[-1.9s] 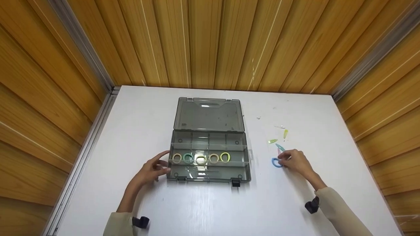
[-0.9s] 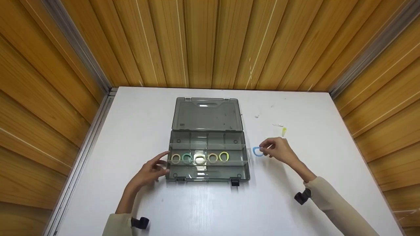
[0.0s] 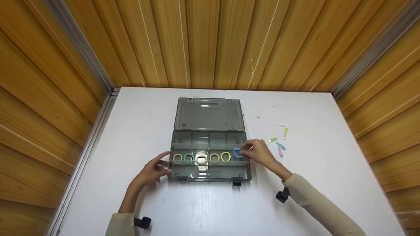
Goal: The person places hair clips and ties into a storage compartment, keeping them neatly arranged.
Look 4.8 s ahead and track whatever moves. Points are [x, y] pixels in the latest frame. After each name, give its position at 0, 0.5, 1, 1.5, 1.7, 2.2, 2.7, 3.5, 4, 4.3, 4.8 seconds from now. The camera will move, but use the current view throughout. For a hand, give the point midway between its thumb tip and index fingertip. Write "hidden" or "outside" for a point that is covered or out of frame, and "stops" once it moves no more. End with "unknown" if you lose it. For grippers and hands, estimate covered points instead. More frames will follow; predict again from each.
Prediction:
light blue hair clip: [281, 146] [281, 146] [281, 146] [281, 146] [281, 146] [281, 146] [280, 144] [279, 144] [270, 135] [252, 134] [223, 135]
right hand: [243, 154] [242, 155] [241, 156] [251, 148] [268, 141] [285, 144] [285, 145] [284, 147] [272, 137] [255, 136] [226, 136]

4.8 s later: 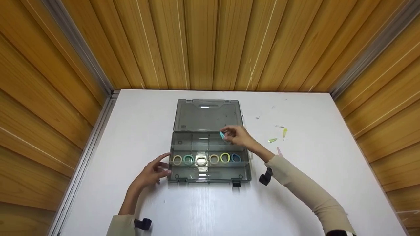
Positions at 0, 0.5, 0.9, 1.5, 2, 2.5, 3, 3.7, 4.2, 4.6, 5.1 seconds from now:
light blue hair clip: [222, 136] [197, 136] [187, 135] [179, 140] [179, 143] stops
right hand: [226, 137] [202, 139] [191, 137] [185, 144] [185, 144] [204, 133] [262, 132] [282, 150] [281, 155] [282, 155] [280, 150]

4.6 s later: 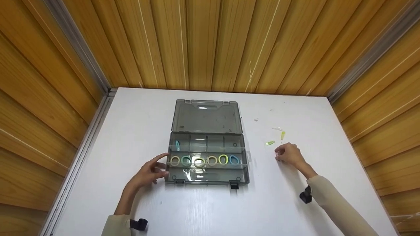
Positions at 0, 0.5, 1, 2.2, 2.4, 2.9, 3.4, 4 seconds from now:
pink hair clip: [278, 155] [274, 152] [244, 143] [194, 137] [192, 140] [192, 143] stops
right hand: [280, 157] [278, 153] [247, 145] [199, 142] [197, 144] [198, 146] [197, 146] [201, 143]

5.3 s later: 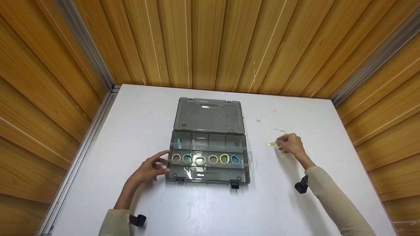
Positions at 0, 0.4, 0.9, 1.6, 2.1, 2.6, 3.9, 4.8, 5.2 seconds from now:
green hair clip: [272, 144] [272, 143] [273, 147] [265, 141] [232, 133] [209, 139] [204, 143] stops
right hand: [280, 143] [279, 146] [278, 145] [269, 143] [236, 137] [213, 143] [209, 145] [267, 130] [291, 139]

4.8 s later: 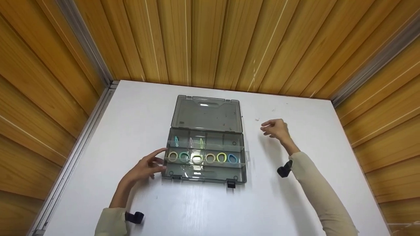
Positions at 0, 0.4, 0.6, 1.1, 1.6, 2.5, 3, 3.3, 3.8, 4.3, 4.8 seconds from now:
yellow hair clip: [283, 135] [283, 135] [283, 138] [281, 135] [282, 139] [282, 139] [272, 138] [255, 131] [223, 134] [213, 139] [213, 141]
right hand: [265, 130] [289, 139] [288, 141] [285, 141] [284, 143] [287, 142] [279, 137] [259, 131] [227, 136] [218, 141] [219, 143]

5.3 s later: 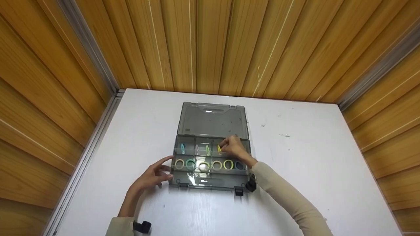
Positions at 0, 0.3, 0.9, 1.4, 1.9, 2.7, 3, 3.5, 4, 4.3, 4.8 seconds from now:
white hair clip: [285, 135] [285, 135] [285, 135] [285, 135] [285, 135] [285, 135] [286, 137] [287, 144] [284, 148] [276, 151] [261, 148]
right hand: [225, 150] [226, 150] [227, 152] [238, 143] [275, 134] [287, 137] [288, 139] [288, 145] [288, 151] [281, 153] [263, 147]

